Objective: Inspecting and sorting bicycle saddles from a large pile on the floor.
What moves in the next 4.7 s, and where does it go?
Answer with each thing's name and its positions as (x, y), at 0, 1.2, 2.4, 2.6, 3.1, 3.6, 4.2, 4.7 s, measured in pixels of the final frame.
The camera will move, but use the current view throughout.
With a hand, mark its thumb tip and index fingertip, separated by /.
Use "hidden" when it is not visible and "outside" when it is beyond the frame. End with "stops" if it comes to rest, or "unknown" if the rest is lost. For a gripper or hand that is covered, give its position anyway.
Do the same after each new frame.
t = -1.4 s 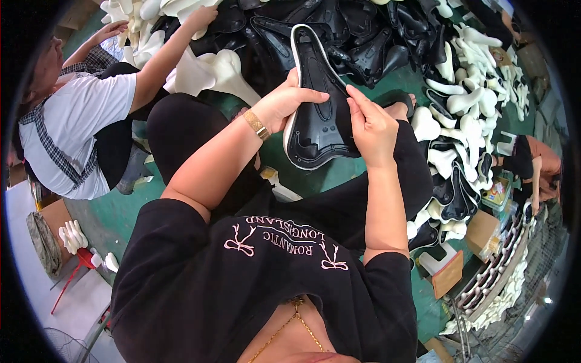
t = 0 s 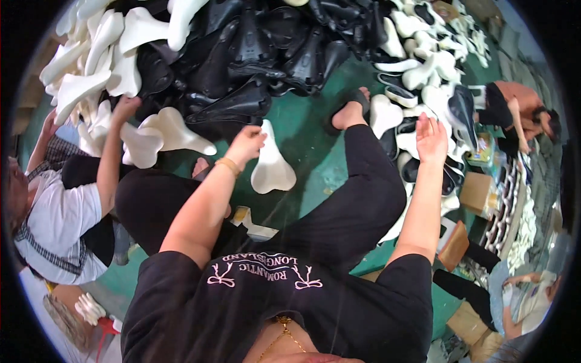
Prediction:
white foam saddle pad: (271, 165) (259, 169) (214, 151) (209, 156) (205, 187) (204, 196) (221, 174) (232, 174)
black plastic saddle shell: hidden hidden (337, 79) (255, 147) (237, 167) (235, 167) (235, 164) (249, 162)
left hand: (266, 135)/(262, 131) (258, 176)/(258, 180) (183, 105)/(212, 101) (189, 110)/(212, 102) (201, 116)/(230, 116) (229, 138)/(225, 115) (215, 137)/(218, 120) (211, 95)/(210, 90)
right hand: (434, 119)/(424, 113) (275, 114)/(273, 114) (356, 93)/(359, 86) (296, 146)/(297, 127) (270, 158)/(265, 144) (264, 154)/(259, 142) (271, 167)/(275, 136) (296, 169)/(288, 150)

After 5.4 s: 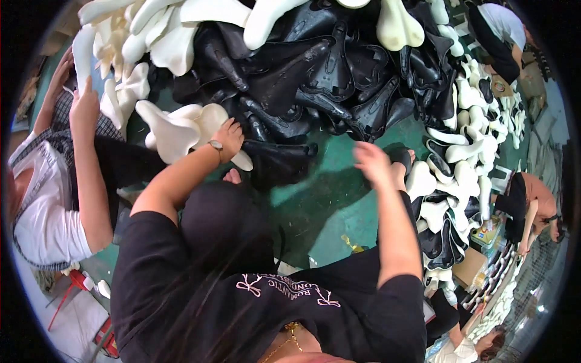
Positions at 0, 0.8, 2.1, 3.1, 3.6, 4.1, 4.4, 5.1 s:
white foam saddle pad: (218, 129) (214, 125) (276, 154) (273, 220) (272, 240) (273, 235) (300, 217) (305, 229)
black plastic saddle shell: (277, 162) (277, 162) (290, 189) (314, 259) (308, 258) (308, 249) (310, 241) (315, 250)
left hand: (237, 144)/(242, 135) (194, 117)/(198, 92) (240, 100)/(274, 109) (281, 123)/(328, 141) (310, 149)/(328, 145) (313, 180)/(314, 143) (307, 176)/(310, 145) (290, 128)/(295, 106)
right hand: (361, 156)/(361, 144) (296, 155)/(294, 132) (311, 171)/(315, 169) (374, 228)/(380, 214) (371, 219)/(378, 212) (359, 209)/(366, 203) (354, 203)/(376, 184) (357, 220)/(348, 196)

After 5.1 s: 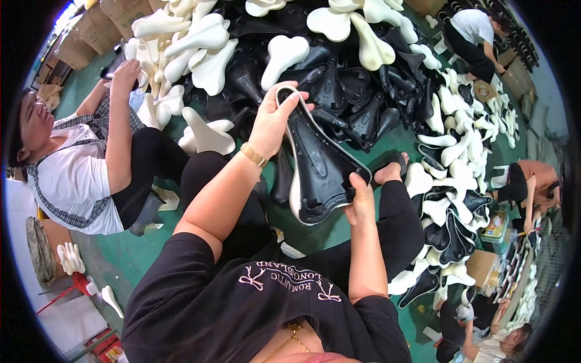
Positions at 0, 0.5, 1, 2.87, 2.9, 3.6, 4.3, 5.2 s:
white foam saddle pad: (313, 168) (396, 164) hidden hidden hidden hidden hidden hidden
black plastic saddle shell: (320, 166) (405, 158) hidden hidden hidden hidden hidden hidden
white foam saddle pad: (329, 23) (329, 23) (329, 23) (329, 23) (329, 23) (325, 82) (312, 83) (301, 83)
cream grooved foam saddle pad: (372, 45) (372, 45) (372, 45) (396, 46) (392, 48) (313, 79) (304, 82) (298, 82)
white grooved foam saddle: (425, 56) (425, 56) (425, 56) (431, 64) (429, 61) (423, 69) hidden hidden
white foam-topped saddle: (436, 113) (436, 113) (436, 113) (436, 113) (436, 113) (436, 113) (435, 112) (486, 119)
left hand: (299, 98)/(301, 90) (308, 117)/(303, 101) (319, 123)/(323, 115) (386, 39)/(390, 29) (383, 42)/(388, 31) (313, 65)/(324, 52) (305, 67)/(315, 51) (296, 66)/(309, 51)
right hand: (353, 173)/(345, 164) (446, 176)/(428, 173) (420, 164)/(415, 161) (407, 64)/(414, 55) (406, 64)/(412, 55) (414, 77)/(418, 73) (433, 117)/(441, 117) (471, 131)/(470, 129)

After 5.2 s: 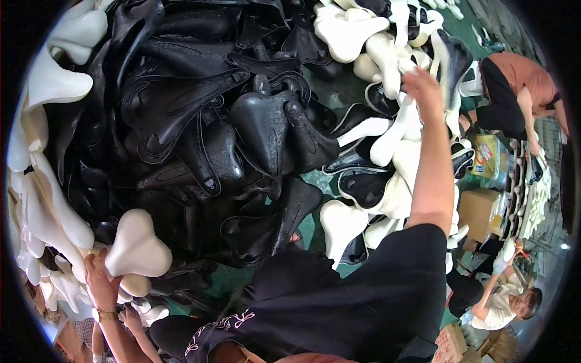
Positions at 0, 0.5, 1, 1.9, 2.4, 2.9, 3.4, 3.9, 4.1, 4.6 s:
white foam saddle pad: (136, 247) (138, 245) (139, 245) (136, 250) (134, 249) (142, 245) (166, 286) outside outside outside
cream grooved foam saddle pad: (133, 284) (134, 282) (136, 283) (135, 286) (133, 286) (113, 256) (122, 266) (118, 292) stops
white foam saddle with black underside: (365, 131) (402, 142) (389, 153) (349, 260) stops
wide white foam saddle: (348, 33) (348, 33) (348, 33) (353, 32) (398, 23) hidden hidden hidden hidden hidden
black plastic saddle shell: (311, 139) (311, 139) (311, 139) (311, 139) (311, 139) (315, 168) (244, 235) (199, 361) outside outside
left hand: (116, 278)/(101, 248) (116, 276)/(101, 248) (117, 278)/(101, 248) (119, 282)/(103, 252) (117, 280)/(101, 252) (133, 292)/(106, 272) (158, 325)/(166, 294) outside/(141, 345) outside/(143, 358) outside/(163, 357)
right hand: (418, 81)/(414, 74) (398, 143)/(394, 134) (428, 164)/(422, 157) (350, 49)/(353, 55) (410, 50)/(402, 45) (367, 146)/(358, 141) (319, 166)/(326, 162) (234, 295)/(241, 284) (238, 322)/(240, 303) outside

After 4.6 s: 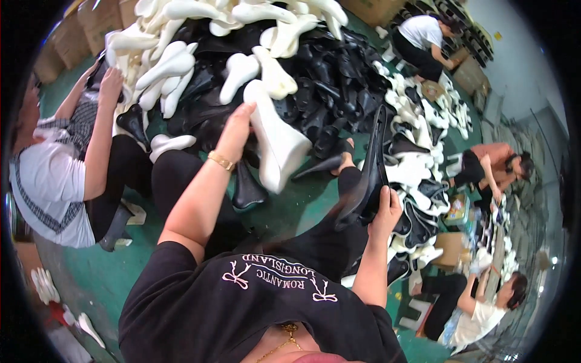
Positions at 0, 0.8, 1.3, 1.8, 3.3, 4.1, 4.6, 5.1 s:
white foam saddle pad: (275, 141) (268, 166) (269, 162) (266, 175) (271, 178) (290, 169) (398, 168) hidden
black plastic saddle shell: (369, 181) (283, 144) (295, 149) (287, 136) (292, 151) (303, 152) (409, 152) hidden
left hand: (254, 106)/(264, 108) (258, 116)/(282, 124) (257, 116)/(276, 121) (263, 119)/(284, 125) (295, 156)/(290, 145) (281, 127)/(281, 126) (268, 85)/(252, 79) (261, 84)/(256, 78)
right hand: (383, 189)/(378, 188) (319, 167)/(320, 157) (322, 172)/(322, 164) (320, 164)/(321, 155) (315, 159)/(317, 152) (318, 173)/(313, 168) (424, 173)/(414, 174) (342, 155)/(341, 147)

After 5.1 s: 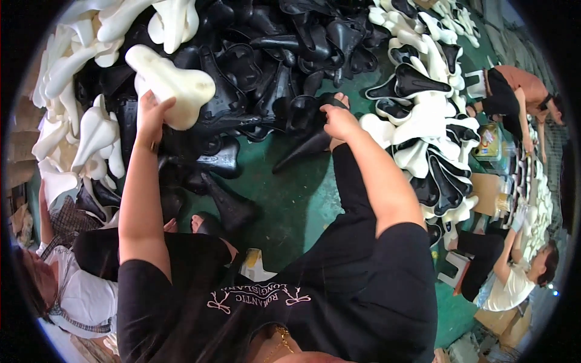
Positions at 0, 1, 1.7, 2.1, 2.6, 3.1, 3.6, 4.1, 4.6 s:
cream grooved foam saddle pad: (174, 87) (182, 188) (163, 205) (174, 201) (166, 197) (221, 194) (198, 196) (192, 226) (195, 228)
black plastic saddle shell: (229, 203) (229, 203) (228, 223) (235, 209) (272, 197) (285, 165) (310, 150) (231, 184) (224, 188)
left hand: (174, 98)/(168, 89) (158, 176)/(172, 168) (151, 189)/(169, 173) (137, 194)/(160, 191) (125, 200)/(148, 184) (182, 194)/(191, 170) (171, 194)/(182, 177) (162, 197)/(187, 174) (167, 199)/(193, 183)
right hand: (329, 126)/(325, 113) (255, 164)/(253, 151) (232, 227)/(222, 224) (242, 239)/(246, 231) (276, 230)/(280, 221) (295, 202)/(294, 178) (315, 206)/(316, 180) (238, 258)/(224, 242) (226, 255)/(213, 239)

